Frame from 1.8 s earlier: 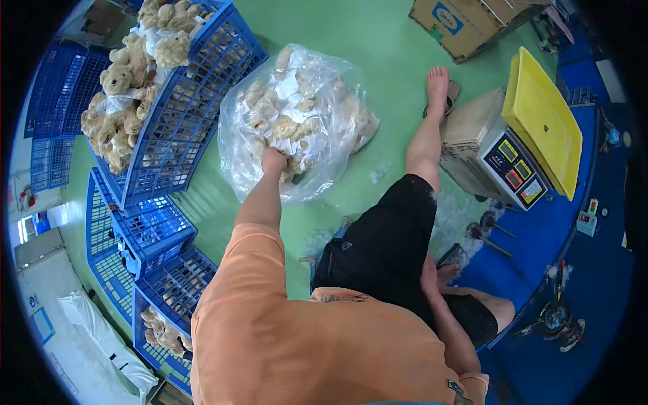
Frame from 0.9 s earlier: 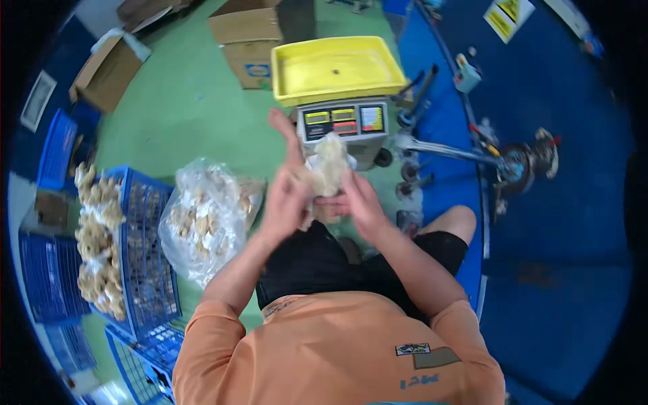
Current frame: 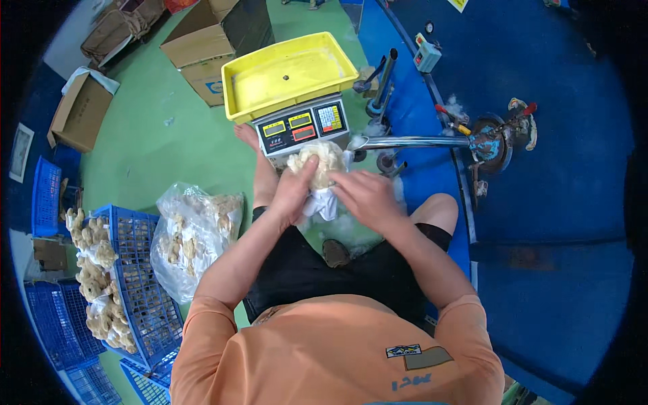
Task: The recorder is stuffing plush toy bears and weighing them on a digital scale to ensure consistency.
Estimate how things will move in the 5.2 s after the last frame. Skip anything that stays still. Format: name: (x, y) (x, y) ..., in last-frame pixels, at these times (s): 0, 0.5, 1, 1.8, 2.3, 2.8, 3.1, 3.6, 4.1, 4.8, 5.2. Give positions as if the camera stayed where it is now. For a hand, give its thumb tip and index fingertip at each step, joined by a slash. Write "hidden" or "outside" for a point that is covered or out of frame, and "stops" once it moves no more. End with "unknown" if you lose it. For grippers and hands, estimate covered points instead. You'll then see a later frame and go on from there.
tan teddy bear in white shirt: (320, 178) (356, 136) (384, 150) (402, 138) (386, 149) (408, 152) (398, 152) (349, 152) (366, 137) (389, 136) (364, 142)
left hand: (313, 155)/(317, 150) (367, 138)/(363, 129) (362, 143)/(370, 145) (348, 130)/(359, 129) (351, 167)/(351, 162) (354, 126)/(365, 128) (353, 124)/(363, 128) (301, 122)/(318, 121) (344, 145)/(347, 137) (350, 121)/(357, 126) (349, 162)/(345, 123)
right hand: (339, 190)/(335, 177) (364, 159)/(372, 161) (379, 144)/(392, 136) (425, 126)/(431, 128) (372, 154)/(370, 134) (419, 153)/(424, 147) (408, 153)/(413, 146) (363, 147)/(368, 135) (386, 129)/(393, 134) (414, 124)/(423, 134) (384, 125)/(395, 131)

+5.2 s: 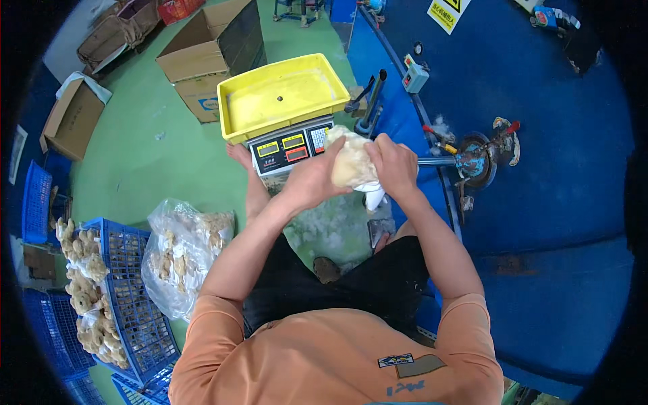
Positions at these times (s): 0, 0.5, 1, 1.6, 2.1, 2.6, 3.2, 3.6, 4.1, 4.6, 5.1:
tan teddy bear in white shirt: (355, 163) (353, 167) (362, 168) (355, 177) (372, 174) (360, 170) (349, 161) (345, 162) (367, 169) (355, 169) (345, 168)
left hand: (340, 182)/(337, 145) (348, 183)/(328, 137) (343, 185)/(319, 145) (346, 182)/(342, 159) (348, 164)/(354, 167) (336, 154)/(339, 144) (337, 155)/(341, 145) (325, 162)/(331, 147) (351, 162)/(354, 150) (358, 166)/(353, 150) (334, 164)/(340, 151)
right hand: (374, 146)/(385, 152) (371, 145)/(379, 149) (404, 165)/(403, 157) (379, 179)/(385, 167) (399, 171)/(406, 163) (370, 155)/(383, 148) (371, 164)/(375, 156) (366, 164)/(368, 154) (389, 161)/(388, 157) (395, 157)/(395, 154) (359, 165)/(364, 143)

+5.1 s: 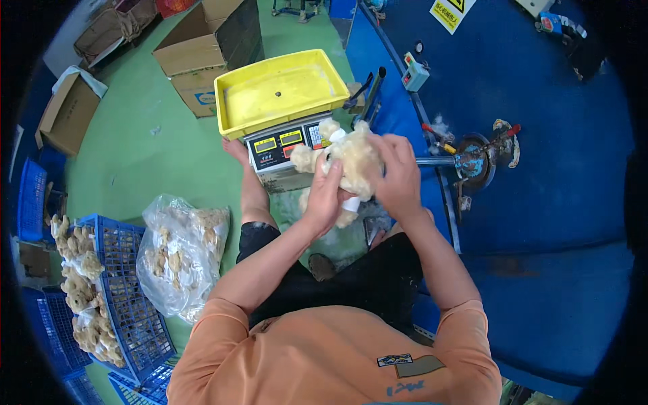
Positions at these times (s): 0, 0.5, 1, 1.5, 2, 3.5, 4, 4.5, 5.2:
tan teddy bear in white shirt: (346, 166) (339, 175) (330, 171) (261, 85) (263, 88) (288, 182) (345, 175) (332, 170) (331, 162)
left hand: (335, 161)/(341, 148) (327, 171)/(337, 172) (312, 171)/(311, 161) (242, 92)/(238, 90) (272, 217)/(266, 210) (241, 181)/(253, 174) (305, 170)/(319, 165) (298, 156)/(295, 150) (294, 155)/(302, 154)
right hand: (361, 164)/(366, 142) (369, 166)/(375, 136) (367, 168)/(374, 140) (379, 134)/(387, 139) (378, 132)/(387, 141) (384, 129)/(393, 140) (384, 132)/(392, 142) (385, 128)/(393, 135) (400, 118)/(403, 126)

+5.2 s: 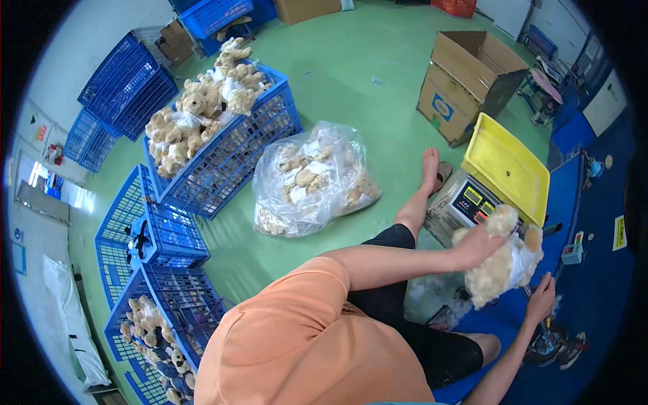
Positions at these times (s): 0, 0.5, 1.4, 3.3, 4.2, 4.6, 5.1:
tan teddy bear in white shirt: (503, 258) (242, 39) hidden hidden hidden hidden hidden
tan teddy bear in white shirt: hidden hidden hidden (293, 184) (310, 161) (428, 222) (482, 263)
clear plastic bag of bear skins: (312, 180) (312, 180) (314, 180) (319, 203) (323, 194) stops
left hand: (502, 234)/(499, 236) (264, 31)/(246, 21) (313, 200)/(312, 200) (312, 176)/(309, 170) (295, 145)/(295, 147) (410, 165)/(419, 170) (469, 279)/(474, 262)
right hand: (548, 274)/(541, 280) (549, 281)/(543, 285) (559, 299)/(553, 299) (558, 294)/(548, 298) (553, 287)/(544, 291) (469, 244)/(490, 220) (487, 267)/(488, 259)

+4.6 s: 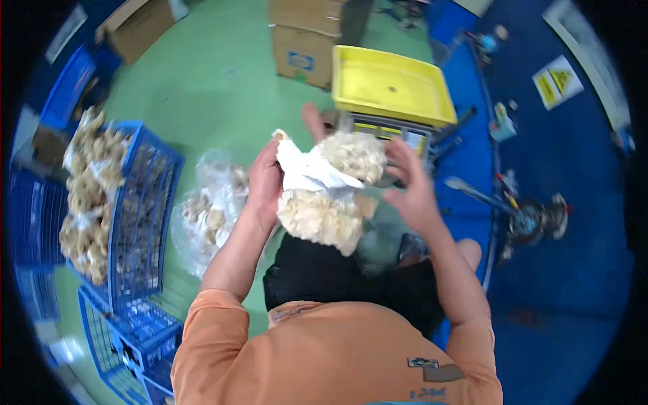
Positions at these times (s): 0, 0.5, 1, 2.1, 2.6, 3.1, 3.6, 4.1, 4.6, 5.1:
tan teddy bear in white shirt: (326, 185) (408, 190) (407, 202) (466, 195) (439, 191) (463, 187) (463, 191) (469, 198) (462, 196) (468, 186)
left hand: (276, 143)/(288, 141) (404, 211)/(400, 192) (399, 181)/(400, 191) (444, 170)/(446, 178) (432, 164)/(431, 176) (439, 169)/(443, 171) (432, 207)/(432, 201) (443, 171)/(451, 177) (437, 154)/(448, 170) (435, 161)/(439, 163)
right hand: (380, 184)/(391, 147) (415, 192)/(412, 183) (416, 206)/(417, 198) (474, 191)/(482, 190) (435, 189)/(448, 180) (473, 178)/(483, 174) (451, 183)/(456, 174) (466, 199)/(474, 186) (453, 196)/(463, 183) (478, 177)/(480, 184)

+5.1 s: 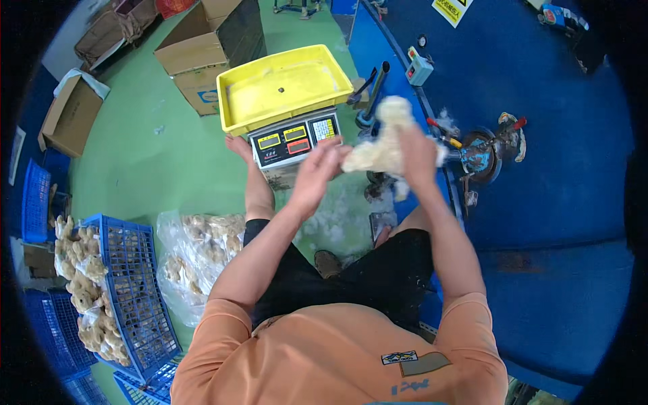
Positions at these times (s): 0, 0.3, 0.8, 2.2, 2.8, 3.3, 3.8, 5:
tan teddy bear in white shirt: (390, 150) (396, 152) (379, 151) (365, 161) (350, 165) (376, 179) (346, 174) (352, 165)
left hand: (331, 145)/(341, 143) (356, 141)/(363, 143) (339, 142)/(346, 145) (349, 181)/(333, 141) (331, 174)/(327, 135) (366, 169)/(368, 161) (330, 140)/(334, 141) (337, 154)/(337, 137)
right hand: (396, 136)/(403, 142) (410, 133)/(419, 144) (388, 133)/(399, 144) (398, 167)/(403, 148) (374, 160)/(377, 143) (381, 169)/(384, 150) (369, 177)/(380, 155) (375, 157)/(385, 155)

